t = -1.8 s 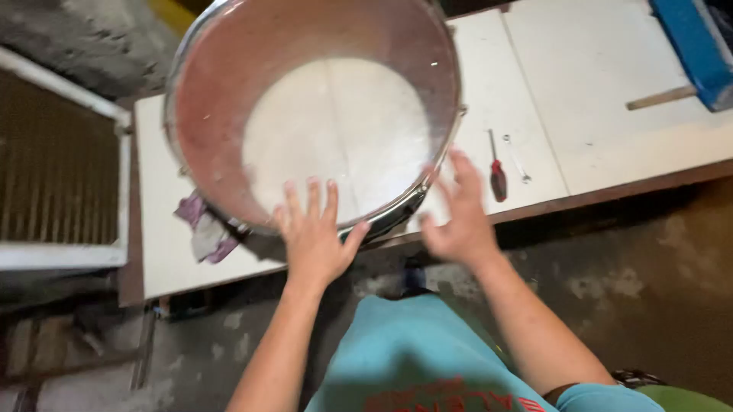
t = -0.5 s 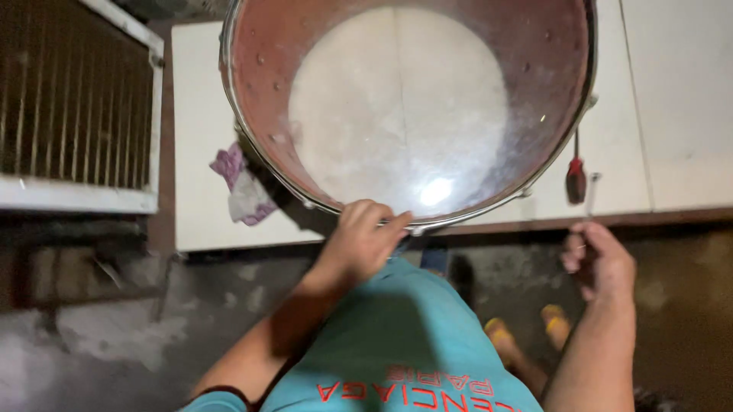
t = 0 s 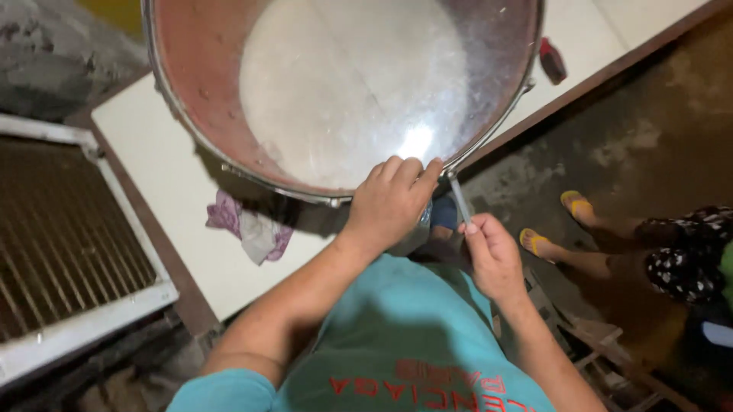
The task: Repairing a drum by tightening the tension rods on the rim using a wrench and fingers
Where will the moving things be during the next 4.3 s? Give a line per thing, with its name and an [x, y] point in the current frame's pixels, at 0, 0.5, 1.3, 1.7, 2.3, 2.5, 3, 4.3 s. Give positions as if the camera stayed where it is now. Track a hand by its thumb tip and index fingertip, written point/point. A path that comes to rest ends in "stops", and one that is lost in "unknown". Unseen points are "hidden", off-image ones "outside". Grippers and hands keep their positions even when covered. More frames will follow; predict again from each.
small silver wrench: [463, 209] [467, 215] [454, 227] [445, 228] [509, 139] [502, 134] [471, 193] [514, 154]
left hand: [437, 180]/[437, 164] [425, 173]/[441, 159] [465, 236]/[471, 204] [431, 224]/[425, 213] [391, 196]/[387, 182] [391, 185]/[383, 171] [434, 164]/[431, 145] [429, 158]/[426, 144]
right hand: [470, 226]/[460, 229] [470, 231]/[462, 206] [461, 232]/[453, 229] [465, 245]/[451, 237] [489, 144]/[485, 156] [489, 139]/[483, 139] [475, 199]/[461, 198] [516, 154]/[506, 172]

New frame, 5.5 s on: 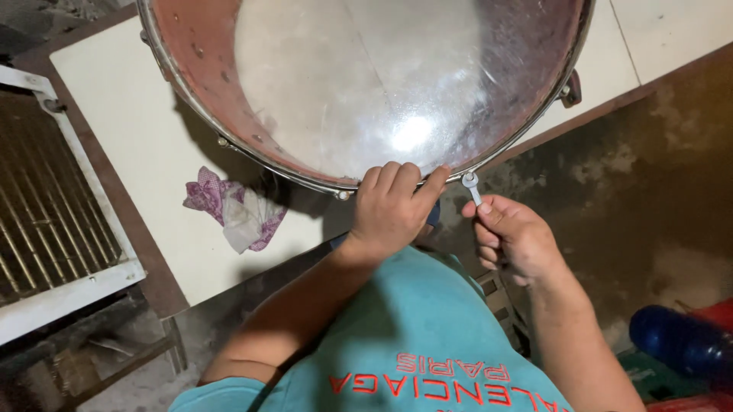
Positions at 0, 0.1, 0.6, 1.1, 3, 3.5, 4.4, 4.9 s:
red drum with clear head and metal rim: [365, 73] [367, 73] [367, 76] [353, 78] [369, 71] [369, 71] [363, 57] [364, 56]
small silver wrench: [481, 209] [484, 207] [523, 186] [460, 207] [477, 209] [474, 202] [473, 201] [535, 158]
right hand: [482, 205]/[468, 209] [481, 200]/[471, 209] [519, 185]/[505, 204] [460, 205]/[442, 205] [484, 213]/[463, 210] [483, 209]/[460, 213] [469, 207]/[473, 194] [537, 176]/[524, 163]

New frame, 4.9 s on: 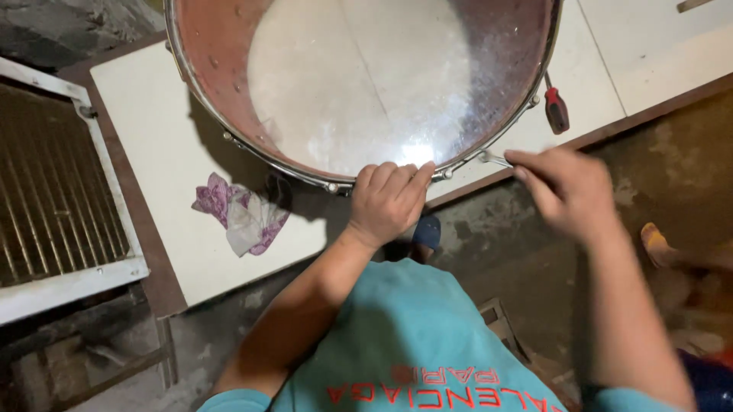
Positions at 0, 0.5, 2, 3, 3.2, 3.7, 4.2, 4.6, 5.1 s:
red drum with clear head and metal rim: [363, 74] [355, 76] [360, 79] [339, 76] [340, 71] [339, 66] [339, 71] [346, 79] [366, 80]
small silver wrench: [512, 166] [456, 205] [490, 176] [443, 202] [445, 198] [445, 195] [449, 195] [456, 178] [489, 183]
left hand: [427, 186]/[432, 169] [425, 179]/[426, 171] [422, 177]/[425, 167] [423, 181]/[417, 170] [428, 178]/[418, 173] [431, 180]/[415, 173] [429, 174]/[414, 169] [434, 176]/[415, 170] [437, 179]/[426, 167]
right hand: [514, 183]/[502, 170] [460, 230]/[454, 203] [496, 204]/[486, 176] [442, 224]/[442, 196] [444, 222]/[443, 195] [441, 222]/[443, 194] [445, 211]/[446, 192] [471, 192]/[456, 177] [502, 207]/[489, 183]

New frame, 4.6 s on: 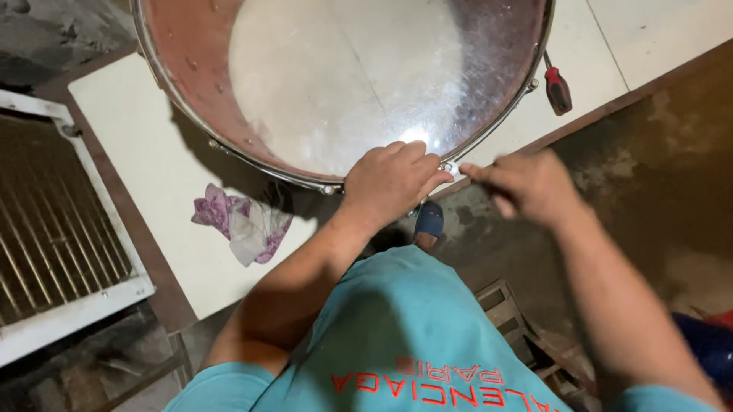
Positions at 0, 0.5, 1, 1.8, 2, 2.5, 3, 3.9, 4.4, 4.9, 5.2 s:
red drum with clear head and metal rim: [342, 74] [377, 74] [357, 63] [326, 40] [328, 41] [326, 47] [331, 49] [316, 39] [328, 47] [321, 40] [317, 39]
small silver wrench: [467, 172] [501, 175] [459, 195] [439, 199] [440, 198] [458, 186] [474, 191] [442, 201] [516, 148] [446, 197] [448, 188]
left hand: [446, 174]/[425, 168] [450, 176]/[437, 165] [444, 184]/[434, 163] [435, 174]/[429, 158] [433, 171]/[429, 158] [432, 166]/[429, 159] [430, 169]/[427, 160] [430, 168]/[428, 153] [426, 171]/[429, 159] [420, 167]/[425, 159] [429, 177]/[427, 155]
right hand: [484, 185]/[467, 171] [516, 198]/[503, 175] [468, 220]/[463, 194] [437, 211]/[444, 190] [438, 207]/[446, 188] [454, 187]/[455, 182] [486, 214]/[475, 180] [440, 205]/[446, 187] [519, 158]/[507, 146] [445, 205]/[448, 178] [449, 195]/[454, 172]

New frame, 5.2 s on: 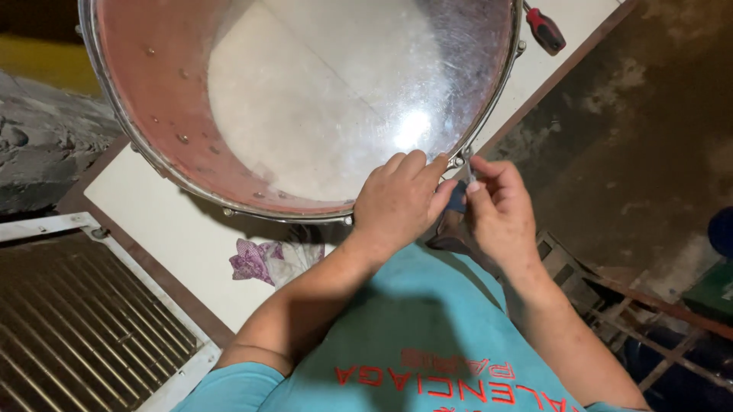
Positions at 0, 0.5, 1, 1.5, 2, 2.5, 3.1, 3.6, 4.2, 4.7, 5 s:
red drum with clear head and metal rim: [301, 87] [301, 81] [301, 88] [315, 93] [310, 79] [294, 78] [290, 79] [295, 82] [302, 85] [296, 74] [287, 73]
small silver wrench: [472, 180] [467, 191] [475, 187] [474, 188] [476, 186] [478, 196] [468, 196] [463, 189] [491, 134] [475, 180] [470, 180]
left hand: [453, 180]/[443, 160] [439, 169]/[441, 160] [454, 171]/[443, 156] [453, 169]/[444, 155] [457, 168]/[442, 159] [455, 177]/[440, 158] [449, 173]/[442, 157] [442, 170]/[441, 158] stops
right hand: [475, 186]/[473, 162] [475, 197]/[470, 180] [475, 193]/[470, 176] [475, 191]/[472, 175] [482, 194]/[471, 180] [489, 206]/[482, 190] [470, 206]/[463, 199] [462, 195]/[457, 192] [504, 129]/[508, 125] [488, 204]/[478, 181] [480, 207]/[469, 183]

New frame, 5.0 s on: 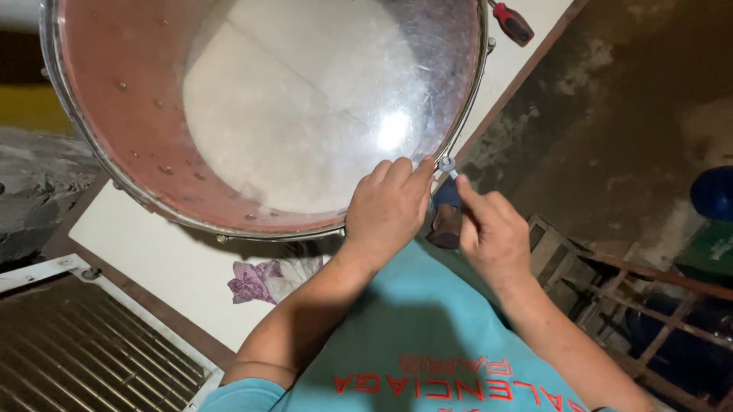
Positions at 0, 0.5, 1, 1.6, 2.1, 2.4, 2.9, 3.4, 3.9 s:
red drum with clear head and metal rim: [266, 97] [257, 91] [252, 86] [254, 92] [257, 92] [274, 97] [282, 107] [275, 112] [282, 112]
small silver wrench: [458, 181] [456, 191] [457, 185] [455, 187] [454, 193] [459, 145] [464, 181] [459, 180] [424, 224]
left hand: [426, 176]/[429, 163] [425, 177]/[427, 164] [421, 179]/[425, 163] [418, 181]/[421, 169] [423, 180]/[425, 169] [426, 176]/[425, 166] [426, 179]/[425, 167] [420, 180]/[421, 170] [432, 222]/[444, 232]
right hand: [471, 206]/[458, 184] [466, 210]/[456, 187] [468, 212]/[458, 185] [463, 213]/[454, 187] [459, 200]/[455, 183] [485, 134]/[457, 141] [481, 202]/[464, 176] [476, 204]/[461, 175] [432, 229]/[436, 209]

